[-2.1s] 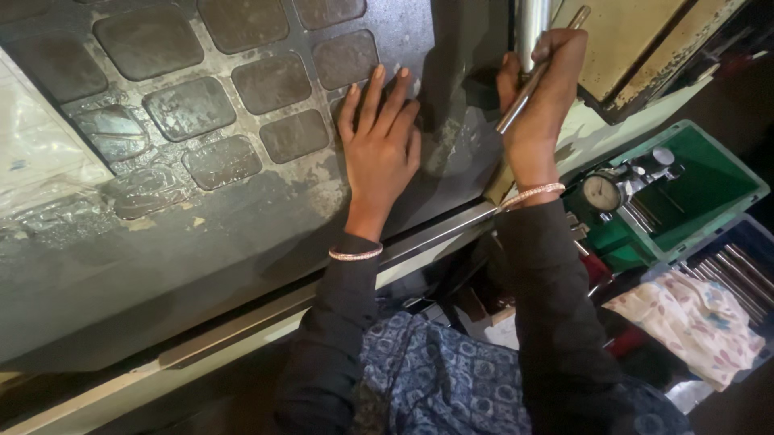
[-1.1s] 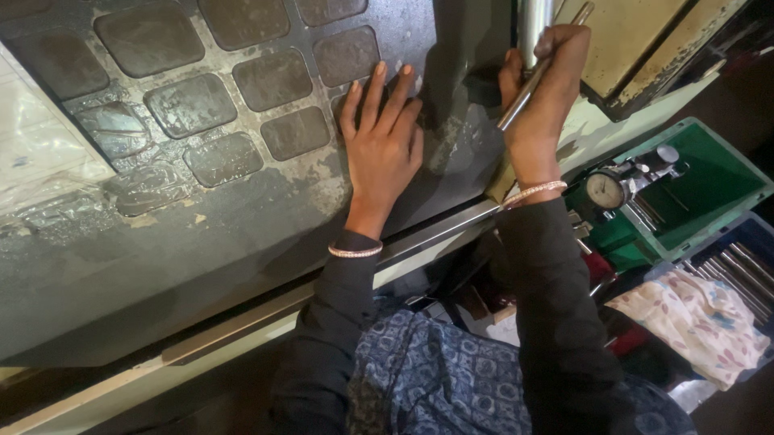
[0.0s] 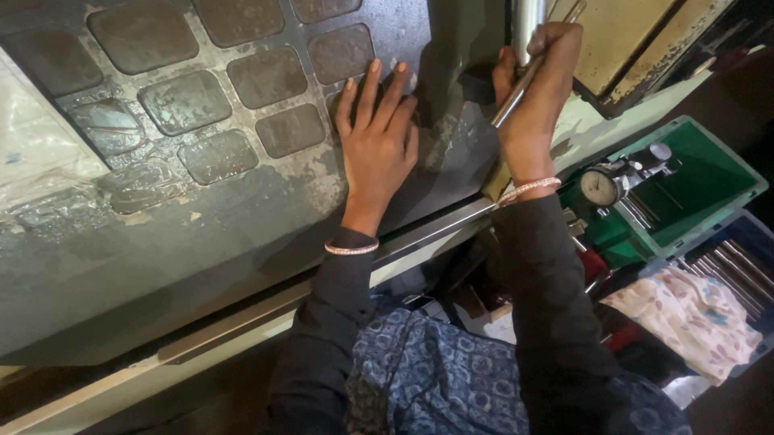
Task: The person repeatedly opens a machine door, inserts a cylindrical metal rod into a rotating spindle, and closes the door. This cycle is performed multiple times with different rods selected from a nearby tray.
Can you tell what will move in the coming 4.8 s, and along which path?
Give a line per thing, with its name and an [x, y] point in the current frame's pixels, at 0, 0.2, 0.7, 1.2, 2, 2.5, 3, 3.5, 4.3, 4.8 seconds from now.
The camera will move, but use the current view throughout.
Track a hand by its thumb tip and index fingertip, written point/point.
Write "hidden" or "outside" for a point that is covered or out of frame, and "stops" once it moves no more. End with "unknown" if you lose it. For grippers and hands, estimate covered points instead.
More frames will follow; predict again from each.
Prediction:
cylindrical metal rod: [538, 64] [536, 65] [535, 67] [539, 77] [533, 78] [537, 80] [534, 79] stops
right hand: [511, 58]/[534, 52] [522, 56]/[539, 53] [507, 53]/[533, 48] [525, 45]/[546, 37] [522, 45]/[545, 17] [528, 46]/[541, 18] [521, 45]/[544, 18] [515, 45]/[543, 14] stops

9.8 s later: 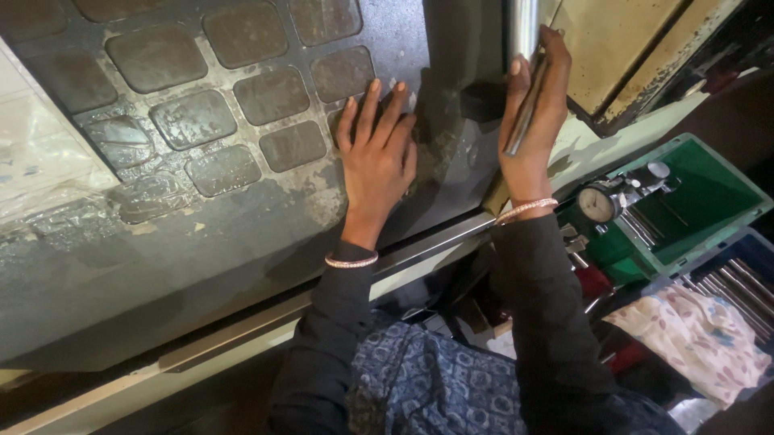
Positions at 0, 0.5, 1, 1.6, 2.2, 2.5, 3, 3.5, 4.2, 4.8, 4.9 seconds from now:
cylindrical metal rod: [528, 100] [529, 102] [531, 101] [531, 101] [544, 101] [537, 100] [535, 101] [537, 102] [524, 107] [514, 113] [514, 113]
left hand: [408, 139]/[410, 123] [409, 137]/[411, 123] [409, 137]/[412, 122] [410, 138]/[412, 122] [409, 137]/[413, 121] [410, 136]/[413, 122] [410, 137]/[413, 122] [410, 136]/[413, 122] [401, 143]/[405, 124] [391, 143]/[395, 124] [391, 142]/[394, 123]
right hand: [517, 66]/[545, 33] [517, 66]/[547, 32] [518, 66]/[546, 35] [520, 65]/[545, 33] [531, 66]/[546, 36] [524, 63]/[542, 35] [523, 62]/[544, 37] [523, 62]/[547, 34] [516, 64]/[536, 39] [503, 72]/[525, 44] [503, 74]/[525, 45]

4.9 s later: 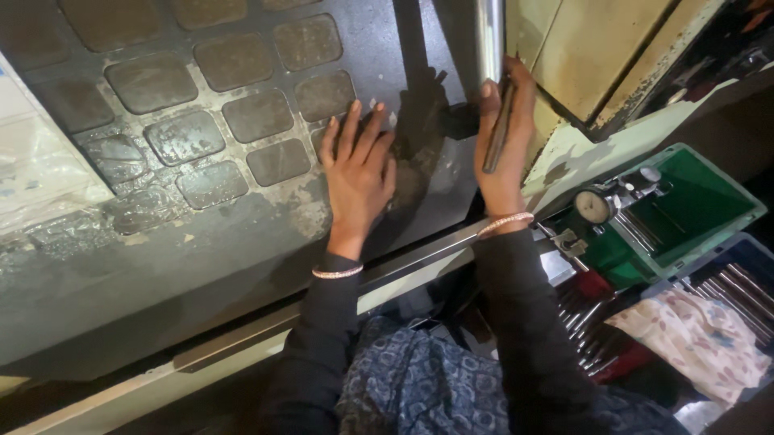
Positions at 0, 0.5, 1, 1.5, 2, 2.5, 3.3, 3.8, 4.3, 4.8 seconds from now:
gray sliding machine door: [220, 181] [220, 181] [220, 181] [220, 181] [220, 181] [220, 181] [223, 185] [241, 180] [224, 181] [26, 250]
cylindrical metal rod: [501, 123] [500, 125] [499, 125] [499, 125] [498, 126] [547, 162] [515, 217] [510, 224] [521, 238] [470, 244]
right hand: [489, 87]/[508, 61] [487, 88]/[507, 60] [487, 87]/[507, 58] [486, 86]/[509, 58] [486, 88]/[507, 58] [549, 126]/[554, 118] [535, 217]/[508, 203] [532, 226]/[506, 214] [537, 233]/[509, 221] [490, 237]/[464, 230]

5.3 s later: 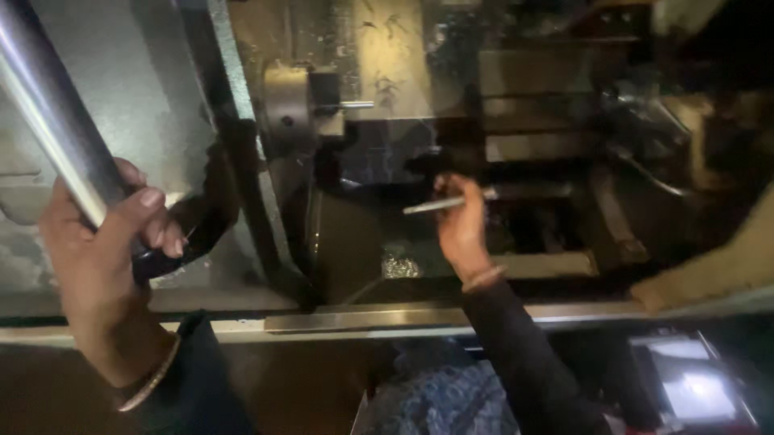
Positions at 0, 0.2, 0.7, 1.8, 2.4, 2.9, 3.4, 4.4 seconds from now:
gray sliding machine door: [127, 169] [123, 169] [132, 166] [154, 167] [156, 169] [157, 168] [142, 165] [135, 189]
cylindrical metal rod: [443, 203] [391, 160] [402, 118] [357, 98] [346, 98] [347, 95] [347, 101] [339, 114]
cylindrical metal rod: [354, 105] [354, 105] [387, 100] [395, 104] [390, 98] [391, 98] [388, 92] [483, 213]
left hand: [149, 197]/[132, 179] [157, 198]/[149, 188] [158, 196]/[149, 176] [169, 185]/[162, 185] [164, 188]/[154, 193] [179, 185]/[166, 190] [181, 186]/[172, 197] [162, 164]/[145, 172]
right hand: [465, 182]/[453, 179] [397, 124]/[386, 121] [433, 77]/[414, 88] [377, 100]/[383, 96] [369, 97]/[373, 91] [370, 97]/[375, 95] [374, 87]/[370, 89] [467, 205]/[470, 198]

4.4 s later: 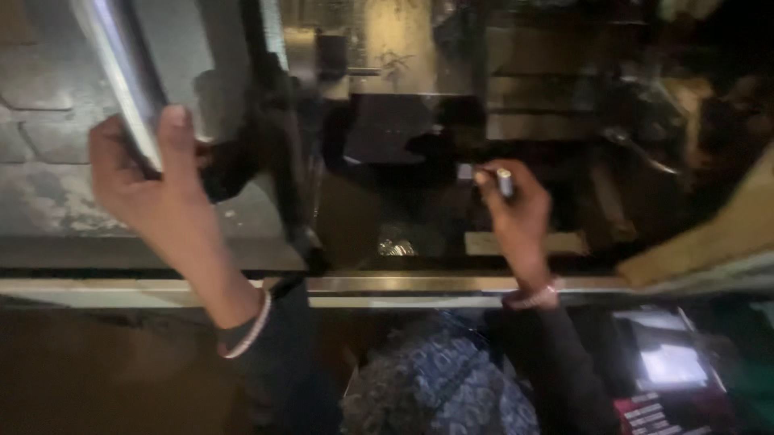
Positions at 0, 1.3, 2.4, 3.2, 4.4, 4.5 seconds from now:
gray sliding machine door: [139, 145] [360, 165] [477, 135] [455, 145] stops
cylindrical metal rod: [504, 182] outside outside [693, 326] [720, 313] [724, 314]
left hand: [176, 112]/[157, 120] [564, 133]/[520, 83] outside/[756, 32] outside/[756, 55] outside/[737, 58] outside/[739, 56]
right hand: [480, 179]/[484, 172] outside outside [671, 323]/[680, 310] [668, 326]/[680, 324] [673, 324]/[686, 319]

